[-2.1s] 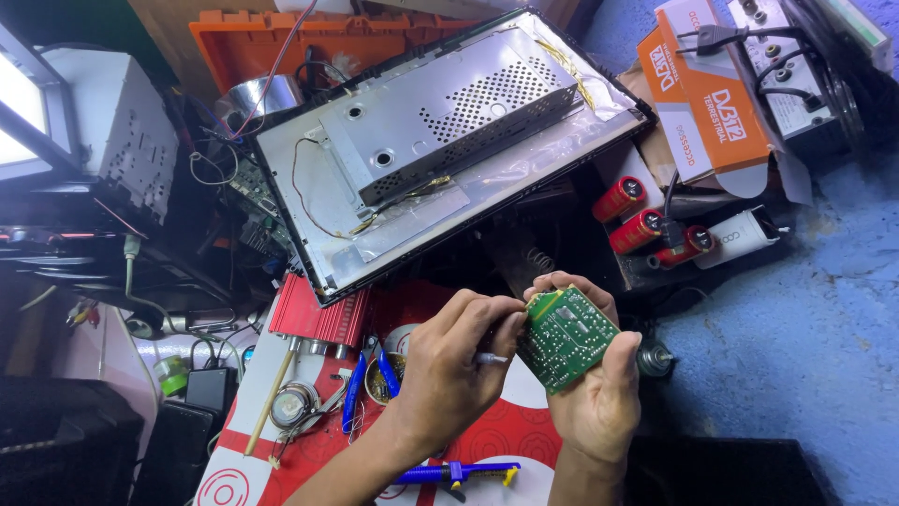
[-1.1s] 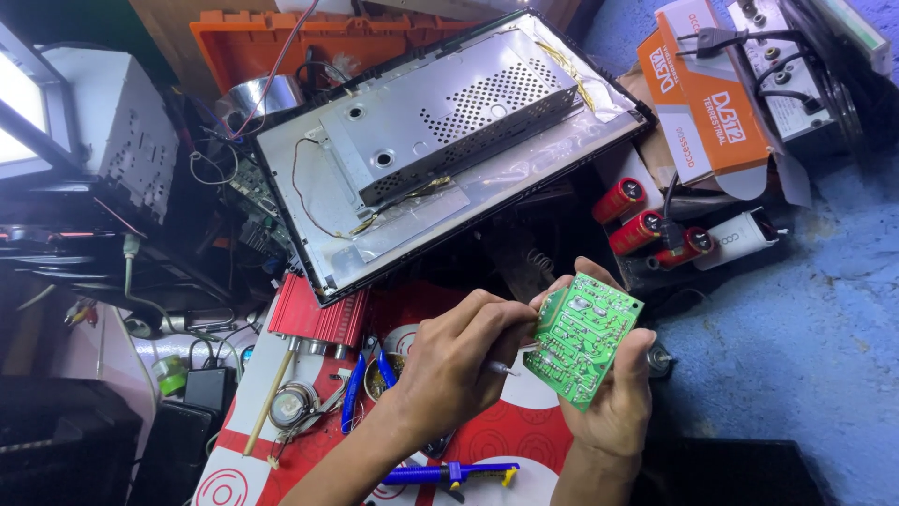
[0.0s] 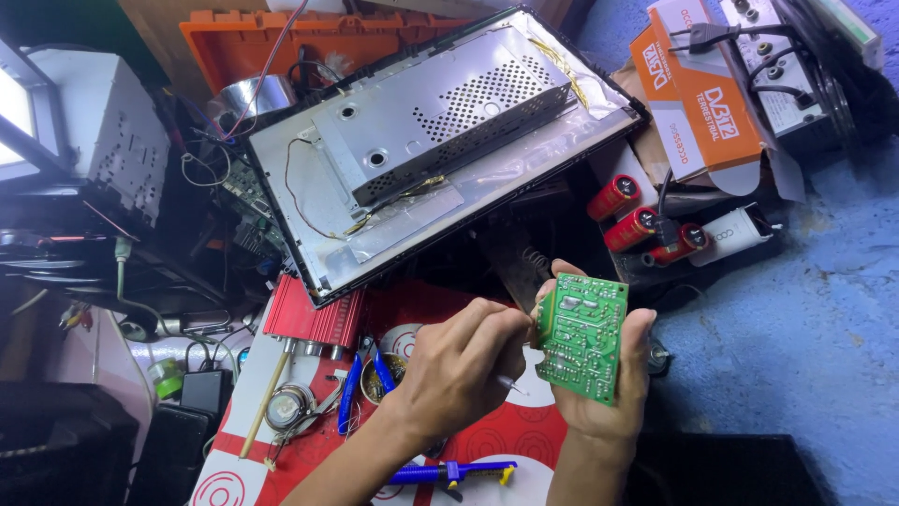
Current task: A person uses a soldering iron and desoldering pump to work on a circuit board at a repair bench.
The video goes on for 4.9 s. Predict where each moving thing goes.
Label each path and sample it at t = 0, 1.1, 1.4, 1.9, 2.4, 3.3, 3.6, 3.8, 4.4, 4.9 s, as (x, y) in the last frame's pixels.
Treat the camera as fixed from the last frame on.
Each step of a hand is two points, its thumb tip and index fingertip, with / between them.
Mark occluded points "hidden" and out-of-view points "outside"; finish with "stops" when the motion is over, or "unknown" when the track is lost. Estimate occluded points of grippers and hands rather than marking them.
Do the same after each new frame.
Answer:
green circuit board: (582, 337) (586, 338) (581, 337) (578, 332) (584, 336) (593, 357) (594, 362) (595, 343) (585, 328) (582, 328)
metal tweezers: (504, 381) (493, 369) (488, 339) (514, 323) (524, 324) (538, 322) (533, 324) (530, 318) (530, 308) (527, 310)
left hand: (514, 328)/(525, 325) (510, 334)/(515, 329) (509, 342)/(500, 313) (513, 331)/(514, 328) (519, 340)/(522, 289) (534, 350)/(529, 298) (530, 346)/(529, 296) (524, 335)/(530, 290) (521, 332)/(519, 279) (514, 332)/(519, 282)
right hand: (652, 314)/(562, 266) (654, 309)/(565, 273) (646, 315)/(567, 274) (557, 341)/(561, 280) (535, 330)/(562, 297) (547, 333)/(576, 321) (548, 332)/(583, 330) (546, 327)/(588, 305) (535, 323)/(567, 290) (533, 322)/(563, 292)

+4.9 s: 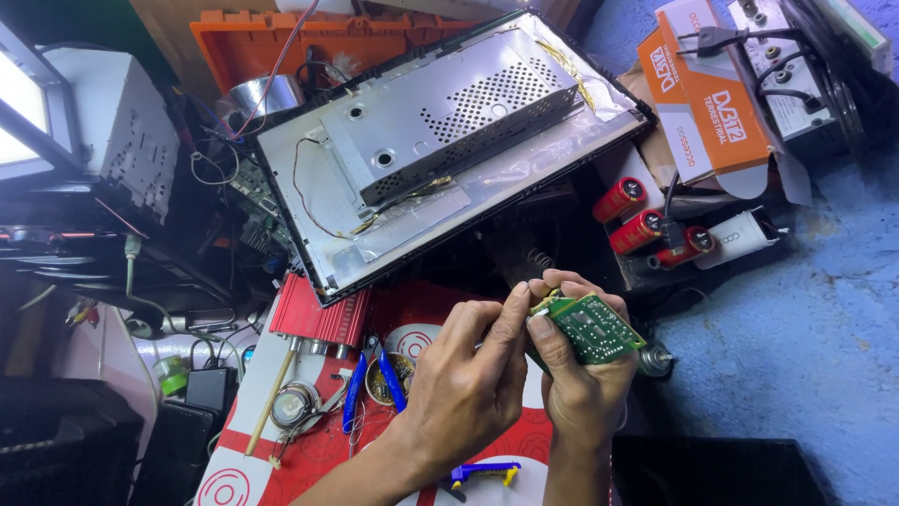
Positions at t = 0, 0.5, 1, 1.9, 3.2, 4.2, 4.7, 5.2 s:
green circuit board: (587, 330) (591, 338) (579, 331) (631, 344) (548, 367) (535, 381) (526, 398) (523, 380)
metal tweezers: (532, 312) (533, 319) (523, 309) (486, 296) (447, 410) stops
thin solder wire: (357, 417) (357, 417) (357, 417) hidden hidden (351, 417) (425, 341) (495, 307)
left hand: (518, 334)/(525, 284) (517, 333)/(524, 293) (520, 329)/(523, 283) (487, 305)/(487, 305) (400, 376)/(375, 387) (346, 411)/(351, 412) (411, 348)/(413, 357) (478, 318)/(475, 322)
right hand: (537, 324)/(568, 294) (543, 329)/(575, 307) (567, 336)/(565, 282) (623, 324)/(638, 304) (518, 361)/(532, 330) (509, 376)/(519, 326) (506, 393)/(503, 368) (500, 372)/(495, 343)

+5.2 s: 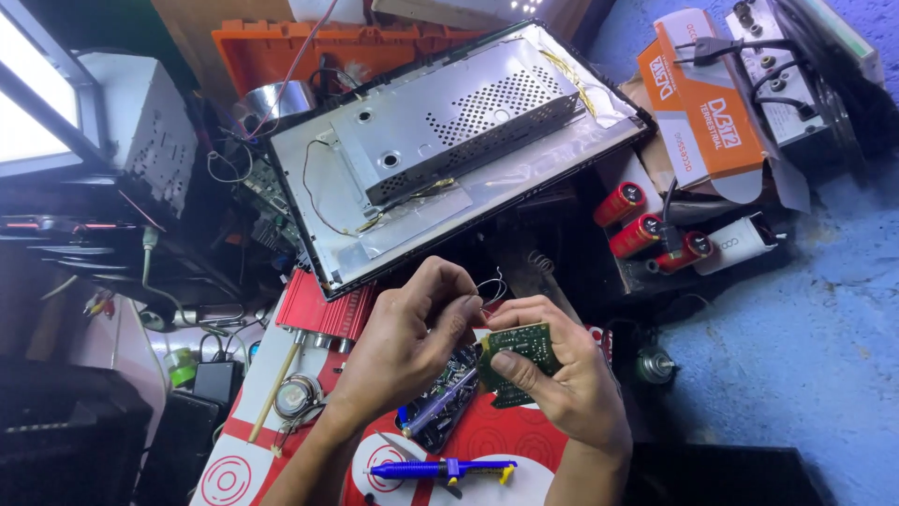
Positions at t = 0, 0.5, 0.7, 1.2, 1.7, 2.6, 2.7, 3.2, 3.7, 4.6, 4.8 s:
green circuit board: (517, 364) (526, 360) (521, 359) (542, 325) (546, 322) (543, 321) (545, 320) (544, 318) (548, 324) (553, 334) (553, 341)
thin solder wire: (492, 290) (478, 307) (482, 320) (491, 300) hidden hidden hidden hidden hidden hidden hidden
left hand: (475, 301)/(471, 305) (449, 299)/(473, 248) (478, 331)/(476, 307) (479, 296)/(480, 305) (498, 303)/(491, 310) (494, 306)/(498, 300) (491, 303)/(489, 297) (470, 278)/(468, 291) (495, 290)/(495, 303) (539, 418)/(554, 298) (545, 426)/(553, 316)
right hand: (494, 356)/(491, 327) (503, 351)/(504, 339) (500, 351)/(496, 338) (568, 304)/(549, 285) (575, 305)/(555, 270) (567, 302)/(544, 267) (570, 303)/(549, 267) (573, 301)/(566, 276) (580, 309)/(566, 293) (596, 301)/(574, 297) (594, 297)/(569, 302)

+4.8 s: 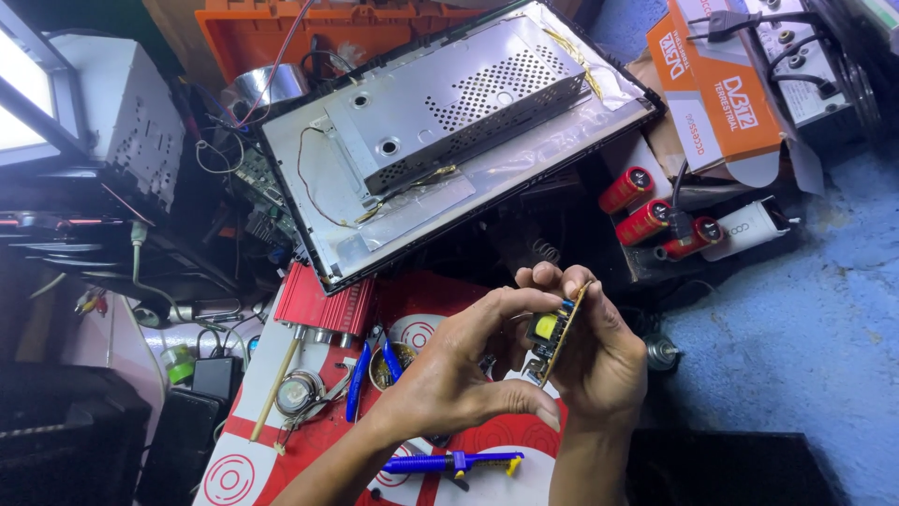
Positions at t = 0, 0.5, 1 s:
green circuit board: (556, 335) (567, 353) (562, 355)
left hand: (551, 418)/(556, 309) (551, 376)/(564, 333) (547, 369)/(557, 336)
right hand: (595, 289)/(571, 295) (594, 290)/(577, 318) (593, 290)/(573, 319)

